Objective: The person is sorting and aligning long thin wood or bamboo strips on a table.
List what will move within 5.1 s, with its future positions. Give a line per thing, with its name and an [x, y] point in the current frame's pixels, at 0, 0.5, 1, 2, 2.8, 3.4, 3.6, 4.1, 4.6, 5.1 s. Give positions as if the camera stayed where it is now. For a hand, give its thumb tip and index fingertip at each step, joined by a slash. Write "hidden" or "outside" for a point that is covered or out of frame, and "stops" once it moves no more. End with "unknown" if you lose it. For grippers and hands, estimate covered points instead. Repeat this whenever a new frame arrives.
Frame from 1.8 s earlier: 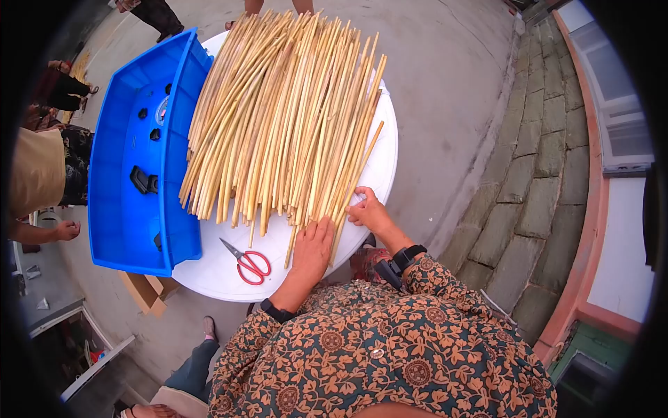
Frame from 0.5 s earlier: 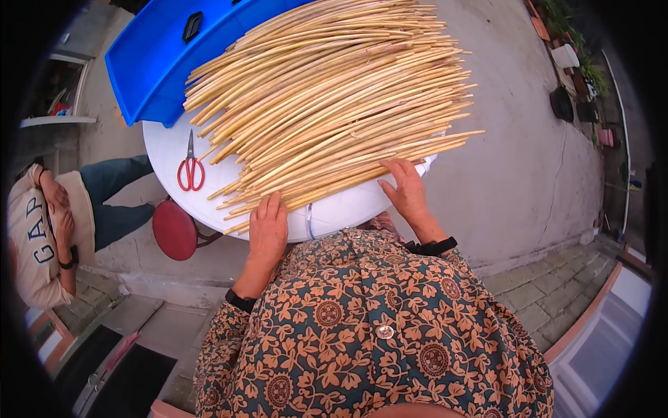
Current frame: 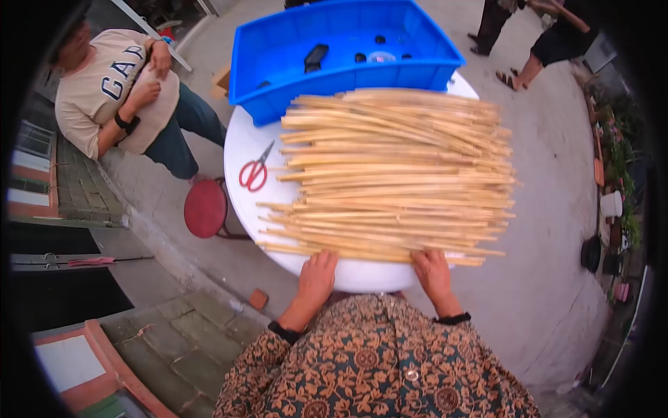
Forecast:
small bundle of bamboo strips: hidden hidden hidden hidden hidden [360, 254] [360, 258] [348, 266] [359, 272] [350, 283]
left hand: [327, 242]/[333, 224] [320, 255]/[318, 238] [325, 259]/[318, 238] [325, 251]/[319, 234] [327, 255]/[319, 236] [328, 266]/[330, 249] [333, 269]/[336, 257] [331, 276]/[332, 269] [352, 276]/[357, 268] [349, 286]/[354, 280]
right hand: [416, 238]/[415, 229] [403, 253]/[399, 246] [401, 252]/[396, 243] unknown

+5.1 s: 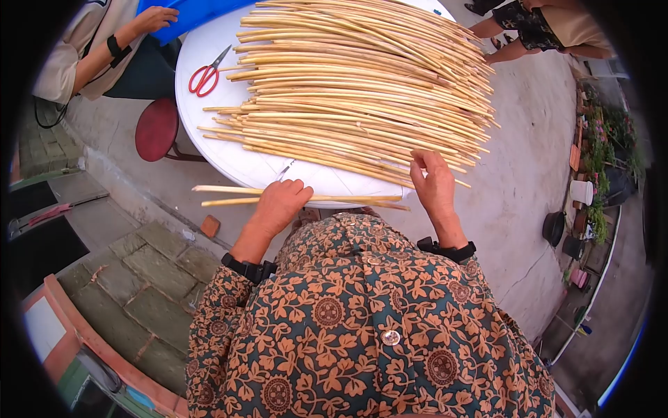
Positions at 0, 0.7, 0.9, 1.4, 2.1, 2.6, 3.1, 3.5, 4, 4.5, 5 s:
small bundle of bamboo strips: [303, 196] [314, 186] [317, 189] [314, 188] [313, 186] [311, 188] [313, 186] [314, 185] [320, 188] [326, 189] [333, 189]
left hand: [300, 200]/[307, 193] [309, 189]/[316, 179] [308, 190]/[316, 180] [306, 188]/[311, 182] [307, 187]/[312, 180] [301, 190]/[307, 183] [307, 186]/[312, 177] [304, 181]/[310, 162] [305, 188]/[310, 174] stops
right hand: [405, 167]/[405, 161] [361, 188]/[361, 183] [355, 193]/[356, 186] [373, 159]/[372, 155] [362, 157]/[357, 154] [345, 143]/[340, 139] [338, 145]/[337, 138] [332, 163]/[334, 167] [337, 174]/[336, 165] [339, 181]/[336, 175] [387, 152]/[386, 147]

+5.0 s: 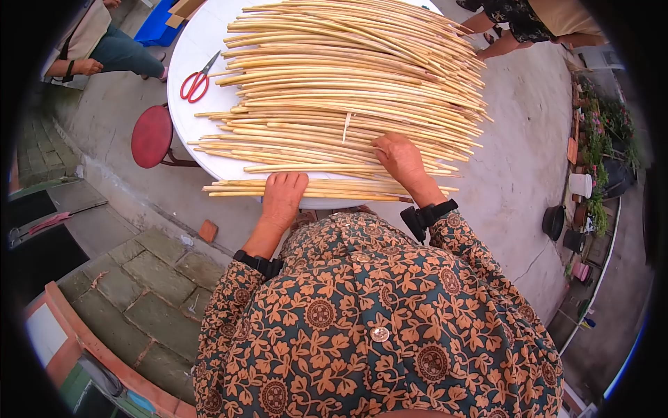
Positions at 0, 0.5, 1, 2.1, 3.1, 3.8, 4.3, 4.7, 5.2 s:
small bundle of bamboo strips: [324, 189] [321, 189] [322, 191] [318, 185] [311, 186] [311, 181] [315, 189] stops
right hand: [377, 150]/[376, 146] [373, 152]/[371, 148] [356, 180]/[349, 170] [344, 149]/[344, 145] [336, 153]/[338, 152] [337, 127]/[333, 120] [346, 181]/[344, 174] [349, 186]/[345, 180] [347, 166]/[337, 152]

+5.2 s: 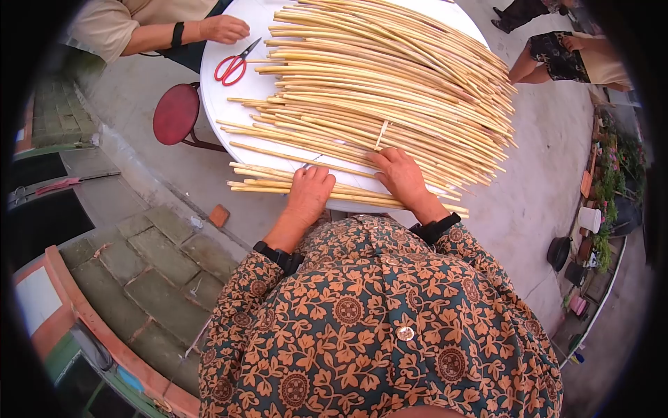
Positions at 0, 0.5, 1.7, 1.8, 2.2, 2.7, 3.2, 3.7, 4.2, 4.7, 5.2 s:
small bundle of bamboo strips: [342, 192] [343, 193] [347, 198] [351, 200] [354, 197] [352, 185] [328, 144] [322, 132] [412, 142] [423, 115] [433, 85]
left hand: [326, 187]/[329, 184] [320, 190]/[327, 182] [327, 189]/[334, 179] [325, 193]/[332, 183] [322, 189]/[328, 184] [321, 187]/[329, 176] [286, 165]/[284, 152] [342, 162]/[327, 137] [375, 168]/[364, 132] [374, 155]/[360, 120] [397, 163]/[382, 115]
right hand: [378, 173]/[370, 157] [385, 160]/[380, 153] [357, 184]/[353, 178] [356, 189]/[352, 183] [378, 184]/[372, 178] [401, 168]/[401, 159] [419, 207]/[412, 207] [317, 199]/[312, 109] [340, 177]/[347, 132] [358, 131]/[367, 115] [394, 96]/[399, 81]

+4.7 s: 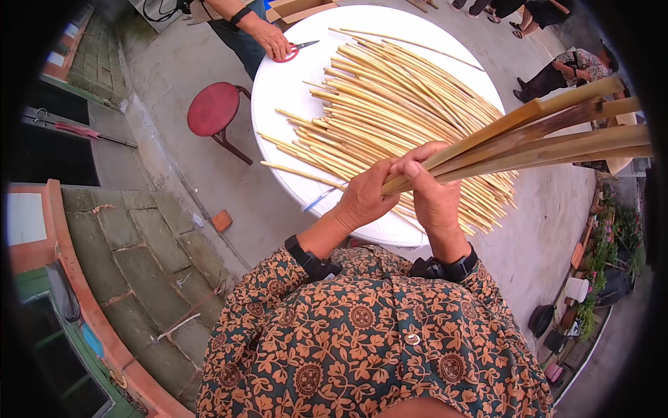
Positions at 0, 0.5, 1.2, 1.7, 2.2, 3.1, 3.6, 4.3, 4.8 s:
small bundle of bamboo strips: [449, 165] [462, 142] [248, 126] [287, 153] [340, 189] [342, 200] [347, 199] [355, 201] [332, 189]
large pile of bamboo strips: [402, 125] [402, 125] [419, 133] [423, 131] [427, 129] [425, 126] stops
round red stool: [213, 109] [213, 109] [213, 109] [213, 109] [213, 109] [213, 109] [213, 109] [213, 109] [253, 214]
left hand: [398, 192]/[394, 159] [418, 202]/[413, 159] [269, 164]/[257, 159] [277, 214]/[266, 202] [277, 222]/[278, 209] [280, 189]/[298, 175] [308, 184]/[323, 178] [345, 213]/[364, 193] [256, 250]/[252, 261]
right hand: [402, 164]/[409, 155] [432, 144]/[436, 134] [389, 210]/[379, 199] [402, 201]/[393, 190] [405, 191]/[397, 178] [412, 195]/[406, 176] [443, 216]/[445, 204] [383, 232]/[382, 208] [390, 220]/[386, 198]

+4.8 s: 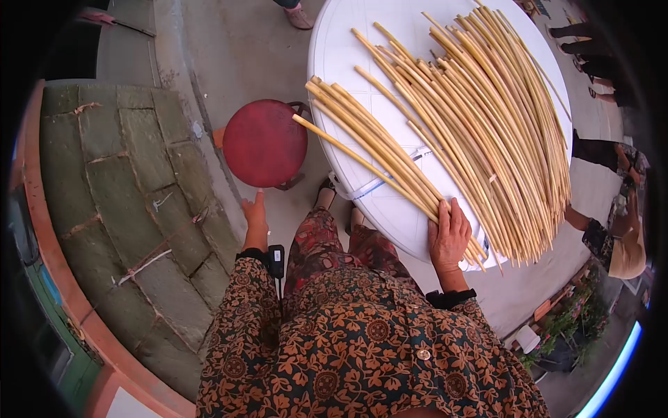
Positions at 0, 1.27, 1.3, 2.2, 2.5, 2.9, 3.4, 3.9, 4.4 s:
small bundle of bamboo strips: [388, 162] [401, 170] [402, 171] [425, 191] stops
round red stool: [265, 143] [276, 248] stops
short bamboo strip: hidden [353, 213] [353, 213] [353, 213] [353, 213] [329, 199] [329, 199] [320, 248] [503, 281]
left hand: [258, 189]/[248, 198] [267, 269]/[257, 269] [265, 268]/[252, 265] [382, 209]/[395, 199] [293, 229]/[288, 214] [269, 274]/[265, 267] [278, 274]/[274, 267] [286, 260]/[278, 250] [353, 233]/[357, 217]
right hand: [433, 224]/[442, 201] [436, 219]/[443, 201] [436, 219]/[442, 202] [368, 234]/[366, 228] [365, 207]/[365, 201] [362, 195]/[362, 184] [364, 191]/[365, 190] [352, 252]/[352, 245] [450, 243]/[455, 233]

